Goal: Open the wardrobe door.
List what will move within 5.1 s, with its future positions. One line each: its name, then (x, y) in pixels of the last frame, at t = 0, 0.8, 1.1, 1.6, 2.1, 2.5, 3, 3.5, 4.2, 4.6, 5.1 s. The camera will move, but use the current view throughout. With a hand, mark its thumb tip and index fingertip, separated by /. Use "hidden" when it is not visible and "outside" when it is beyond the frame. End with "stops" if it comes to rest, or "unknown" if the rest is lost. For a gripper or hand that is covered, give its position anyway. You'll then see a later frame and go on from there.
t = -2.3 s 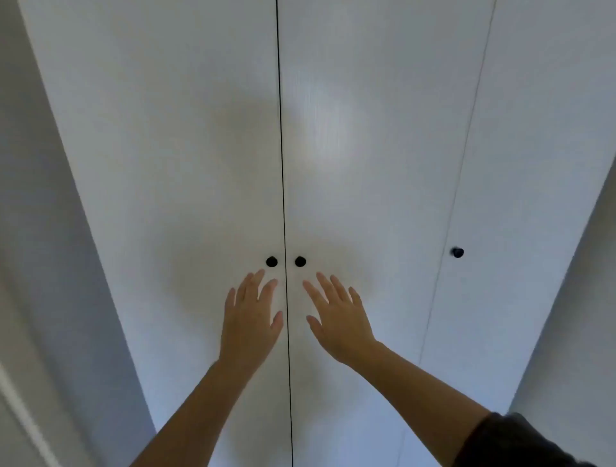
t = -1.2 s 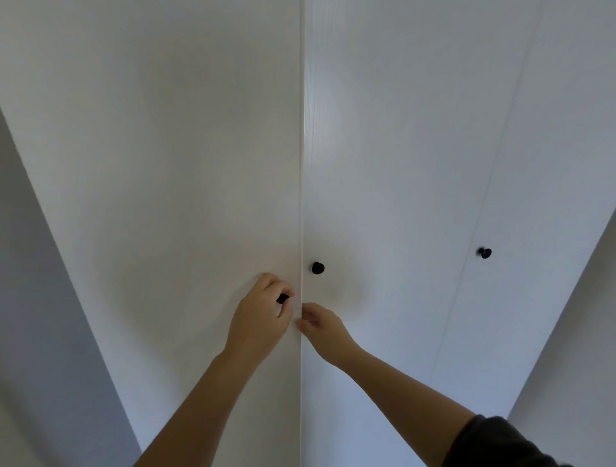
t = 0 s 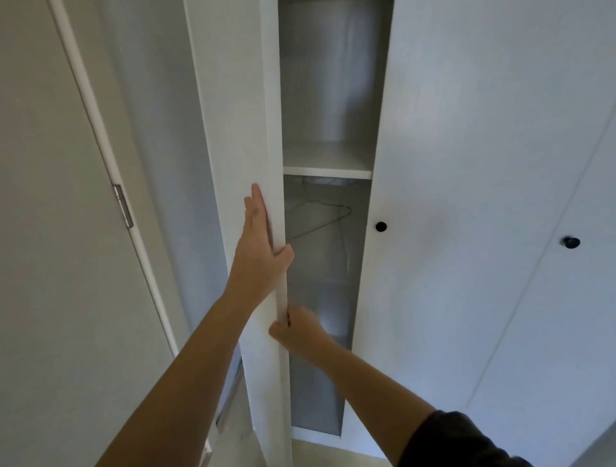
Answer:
white wardrobe door with black knob: (248, 202) (190, 220) (184, 221) (183, 220) (165, 211) (165, 211) (165, 211) (165, 211) hidden hidden hidden
white wardrobe door with black knob: (467, 221) (467, 221) (467, 221) (467, 221) (467, 221) (467, 221) (445, 205) (442, 221) (546, 284) outside outside
left hand: (290, 237)/(252, 184) (115, 262)/(110, 234) (83, 259)/(75, 233) (70, 255)/(71, 222) (189, 278)/(178, 239) (326, 268)/(324, 240) (370, 243)/(371, 242) (377, 265)/(371, 265) (532, 393)/(522, 377) outside outside
right hand: (271, 326)/(271, 318) (118, 336)/(153, 302) (94, 329)/(143, 293) (83, 334)/(135, 289) (265, 310)/(289, 275) (366, 267)/(375, 241) (381, 229)/(377, 221) (389, 248)/(383, 243) (538, 342)/(560, 344) outside outside

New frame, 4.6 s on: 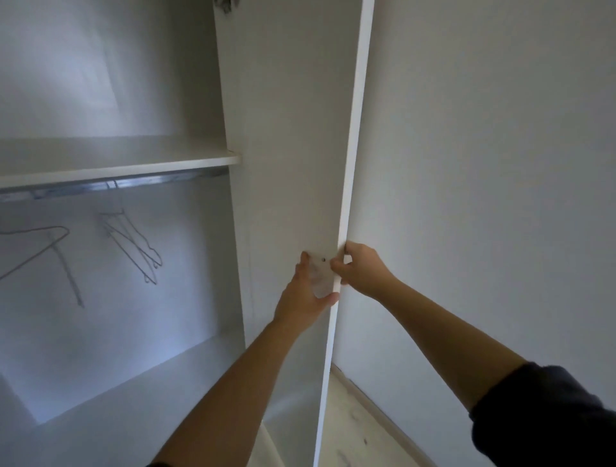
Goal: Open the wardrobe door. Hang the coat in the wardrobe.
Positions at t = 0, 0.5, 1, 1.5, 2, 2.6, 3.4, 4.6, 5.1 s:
white wardrobe door with black knob: (291, 221) (309, 212) (303, 229) (303, 229) (303, 229) hidden hidden hidden hidden
left hand: (341, 291)/(306, 250) (366, 274)/(325, 241) (290, 314)/(276, 286) (168, 322)/(166, 305) (298, 374)/(304, 360) outside unknown
right hand: (332, 260)/(336, 265) (361, 248)/(360, 249) (336, 316)/(356, 287) (222, 318)/(235, 292) (349, 390)/(351, 363) outside unknown

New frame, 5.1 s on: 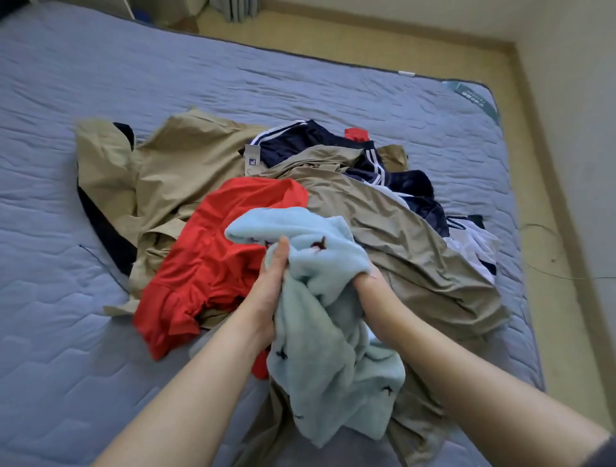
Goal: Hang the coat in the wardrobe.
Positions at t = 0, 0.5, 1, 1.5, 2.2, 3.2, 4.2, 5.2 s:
light blue patterned fleece garment: (322, 313) (227, 274) (3, 268) (49, 275) stops
olive-khaki zip-up coat: (404, 265) (404, 265) (404, 265) (404, 265) (371, 283) (362, 322) (312, 365) hidden
left hand: (295, 236)/(311, 247) (100, 207)/(88, 211) outside (229, 348)/(224, 321) (313, 347)/(312, 339) (316, 377)/(312, 372) (270, 383)/(272, 368) unknown
right hand: (338, 275)/(325, 262) (212, 259)/(212, 220) outside (334, 342)/(341, 315) (363, 312)/(361, 312) (351, 350)/(342, 349) (313, 370)/(286, 363) unknown

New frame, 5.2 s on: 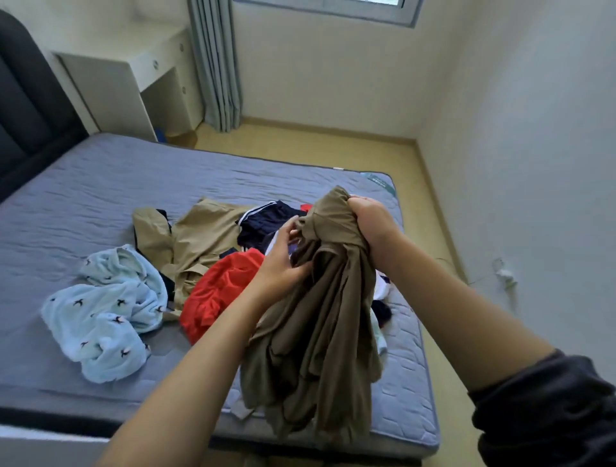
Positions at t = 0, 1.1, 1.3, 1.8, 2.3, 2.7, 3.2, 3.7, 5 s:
olive-khaki zip-up coat: (318, 318) (310, 260) (330, 256) (337, 254) (302, 262) (295, 286) (316, 286) (302, 274) (307, 293)
left hand: (315, 260)/(305, 226) (302, 225)/(285, 220) (317, 253)/(317, 230) (290, 132)/(302, 141) (324, 59)/(315, 93) (314, 148)/(306, 149) (278, 167)/(284, 167) (281, 210)/(262, 210) (283, 252)/(257, 256)
right hand: (343, 207)/(345, 211) (338, 133)/(319, 133) (357, 115)/(337, 117) (396, 160)/(382, 160) (331, 212)/(331, 220) (315, 183)/(313, 197) (336, 200)/(322, 174) (340, 165)/(336, 166) (401, 173)/(404, 191)

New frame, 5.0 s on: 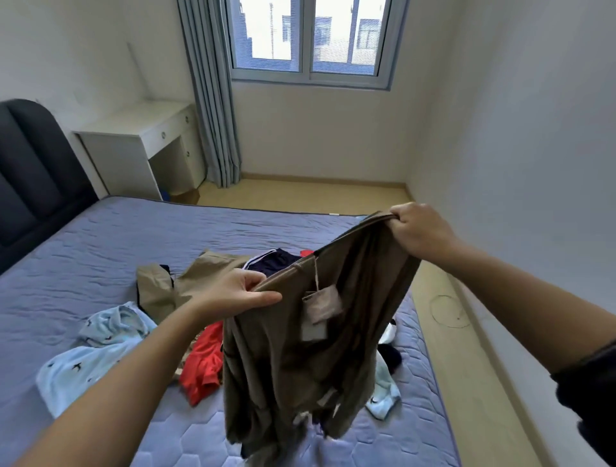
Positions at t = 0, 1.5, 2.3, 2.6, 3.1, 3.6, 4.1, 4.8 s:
olive-khaki zip-up coat: (308, 337) (311, 317) (339, 323) (329, 323) (312, 347) (308, 360) (310, 364) (312, 365)
left hand: (283, 297)/(258, 303) (191, 265)/(199, 264) (292, 223)/(300, 231) (285, 237)/(291, 237) (289, 405)/(294, 403) (261, 461)/(245, 463) (273, 430)/(274, 431) (311, 446)/(310, 445)
right hand: (386, 216)/(391, 232) (455, 254)/(437, 251) (397, 225)/(398, 234) (378, 229)/(374, 226) (339, 403)/(336, 403) (348, 462)/(344, 462) (360, 436)/(359, 431) (347, 456)/(344, 455)

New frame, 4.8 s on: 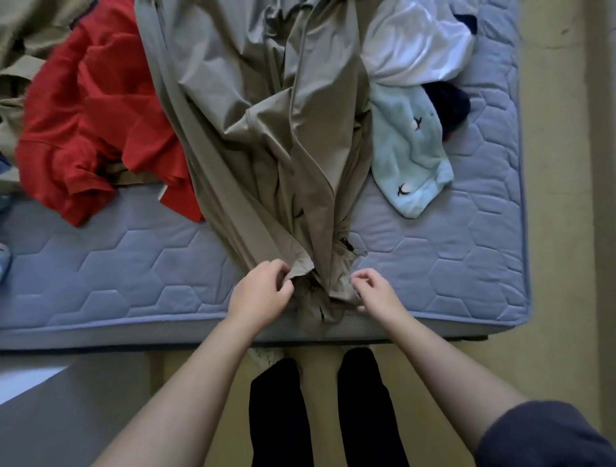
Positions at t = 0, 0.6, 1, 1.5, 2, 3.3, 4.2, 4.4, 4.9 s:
olive-khaki zip-up coat: (284, 140) (283, 148) (276, 141) (267, 143) (263, 147) (262, 158) (255, 152) (251, 151) (253, 145)
left hand: (289, 275)/(289, 272) (304, 254)/(311, 264) (297, 256)/(300, 267) (285, 249)/(300, 257) (266, 257)/(275, 258) (266, 257)/(277, 263) (254, 260)/(262, 272) (257, 245)/(263, 265) (277, 254)/(261, 253)
right hand: (352, 279)/(347, 279) (361, 242)/(363, 242) (356, 253)/(346, 256) (313, 286)/(315, 275) (298, 284)/(298, 273) (297, 274)/(309, 272) (301, 245)/(318, 239) (305, 259)/(321, 253) (311, 263)/(335, 264)

